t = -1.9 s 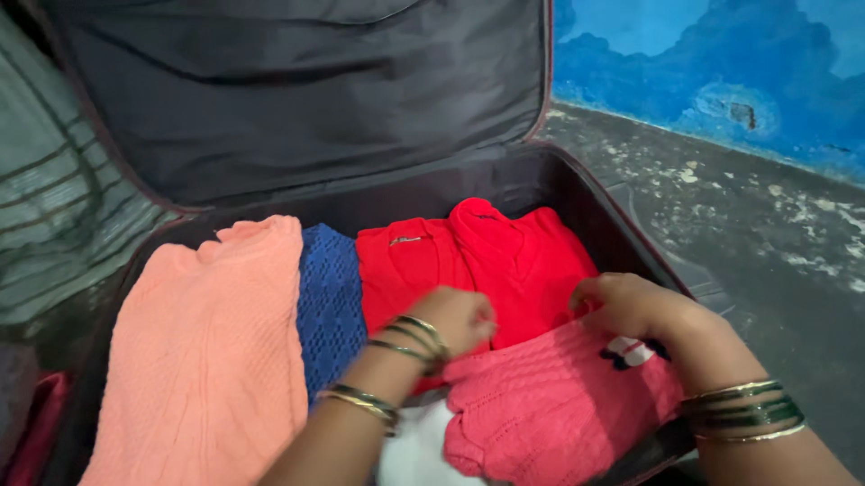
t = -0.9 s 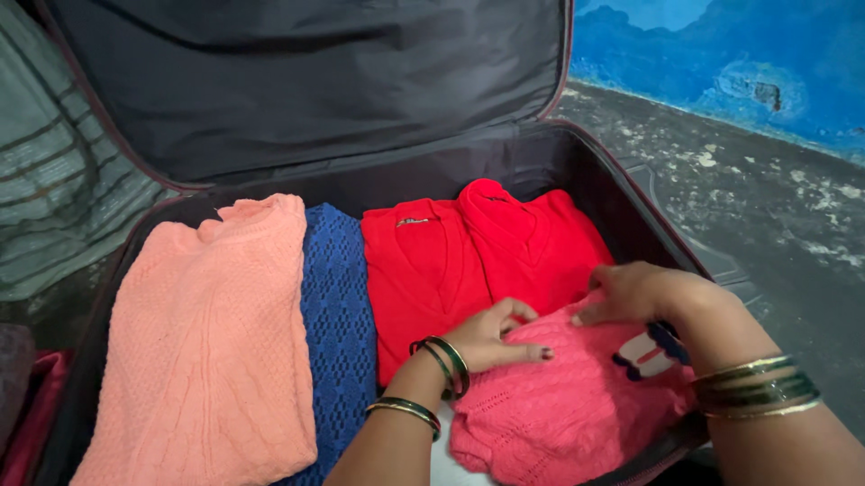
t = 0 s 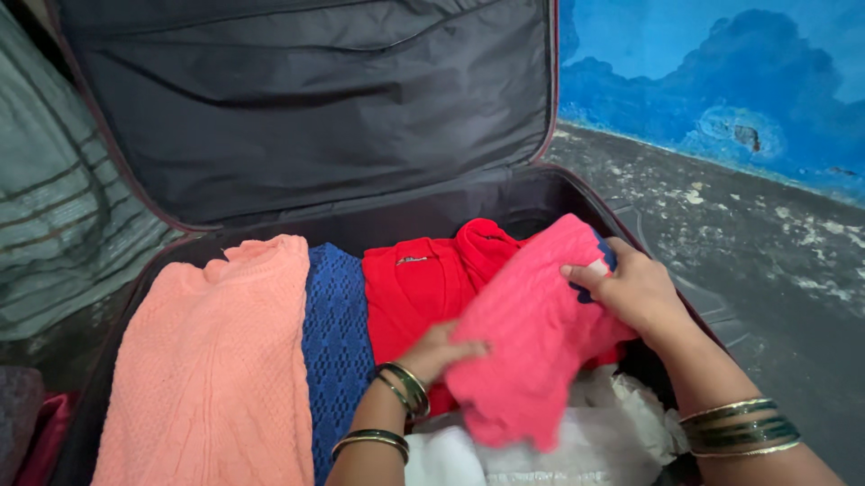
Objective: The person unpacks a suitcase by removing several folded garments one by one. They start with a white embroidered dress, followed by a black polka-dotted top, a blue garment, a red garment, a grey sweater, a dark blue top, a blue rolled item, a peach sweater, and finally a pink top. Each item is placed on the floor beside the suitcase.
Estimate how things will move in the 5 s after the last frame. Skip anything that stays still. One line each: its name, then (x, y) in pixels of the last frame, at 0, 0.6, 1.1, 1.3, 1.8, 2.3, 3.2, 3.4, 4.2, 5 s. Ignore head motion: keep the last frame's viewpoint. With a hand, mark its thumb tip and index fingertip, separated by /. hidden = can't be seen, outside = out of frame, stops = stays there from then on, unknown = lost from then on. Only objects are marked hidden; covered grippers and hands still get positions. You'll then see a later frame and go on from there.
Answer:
pink knit top with navy trim: (534, 328) (477, 341) (465, 332) (466, 327) (466, 329) (456, 330) (403, 390) stops
red V-neck sweater: (489, 251) (489, 251) (489, 251) (489, 251) (489, 251) (489, 251) (489, 251) (550, 298) (518, 283) (357, 270)
left hand: (487, 345)/(495, 330) (426, 305)/(380, 260) (423, 299)/(399, 273) (425, 299)/(397, 275) (473, 309)/(446, 276) (423, 335)/(390, 352) (504, 355)/(504, 304) (541, 341)/(478, 296) (451, 271)/(467, 272) (336, 262)/(334, 236)
right hand: (569, 274)/(599, 258) (540, 311)/(562, 306) (533, 302)/(514, 268) (530, 302)/(518, 260) (546, 277)/(568, 264) (508, 310)/(506, 313) (555, 283)/(558, 275) (556, 276)/(553, 269) (545, 306)/(542, 256) (488, 343)/(429, 301)

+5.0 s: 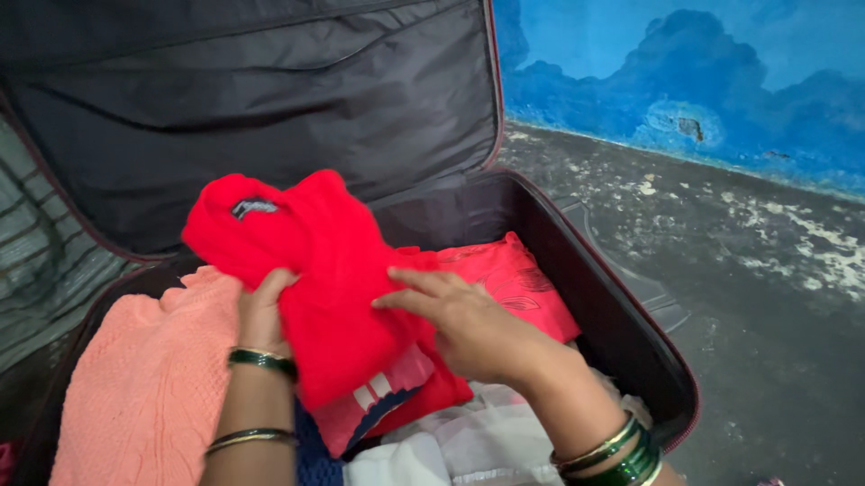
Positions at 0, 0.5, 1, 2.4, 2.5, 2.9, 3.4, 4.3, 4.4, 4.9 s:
red V-neck sweater: (314, 281) (311, 313) stops
coral patterned garment: (511, 283) (511, 283) (511, 283) (498, 280) (491, 279) (473, 284) (491, 273) (459, 267) stops
left hand: (294, 274)/(292, 248) (441, 286)/(444, 248) (469, 357)/(465, 306) (487, 325)/(476, 297) (502, 322)/(464, 273) (441, 292)/(429, 287) (499, 320)/(483, 283) (446, 292)/(429, 292) (446, 292)/(432, 292) (452, 293)/(438, 295)
right hand: (442, 341)/(381, 306) (509, 333)/(485, 294) (474, 305)/(470, 273) (529, 245)/(538, 250) (505, 267)/(516, 241) (512, 306)/(523, 288) (513, 293)/(513, 280) (486, 340)/(474, 304) (495, 335)/(488, 305) (504, 311)/(502, 286)

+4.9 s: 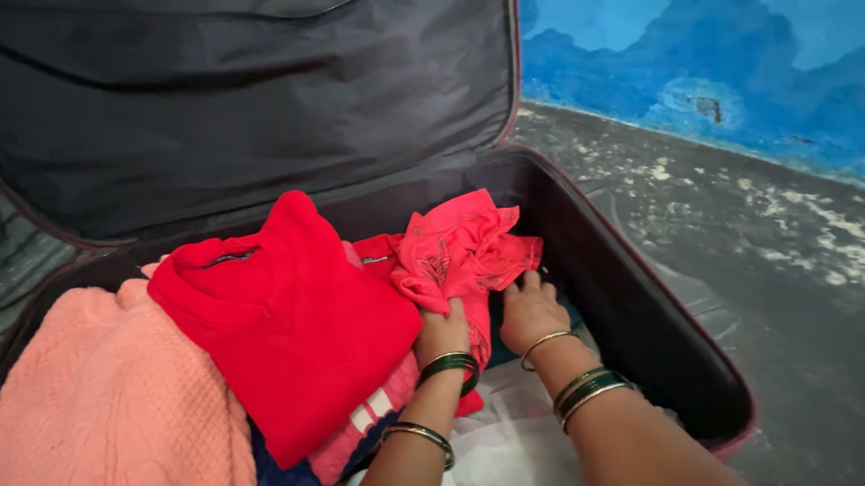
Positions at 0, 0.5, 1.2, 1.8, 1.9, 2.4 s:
coral patterned garment: (462, 257) (464, 262) (429, 260) stops
teal and black garment: (541, 321) (520, 327) (505, 251) (487, 267) (487, 265) (483, 262)
right hand: (512, 319)/(510, 288) (526, 309)/(563, 293) (474, 293)/(473, 271) (515, 362)/(493, 319) (520, 362)/(491, 318) (492, 337)/(496, 295)

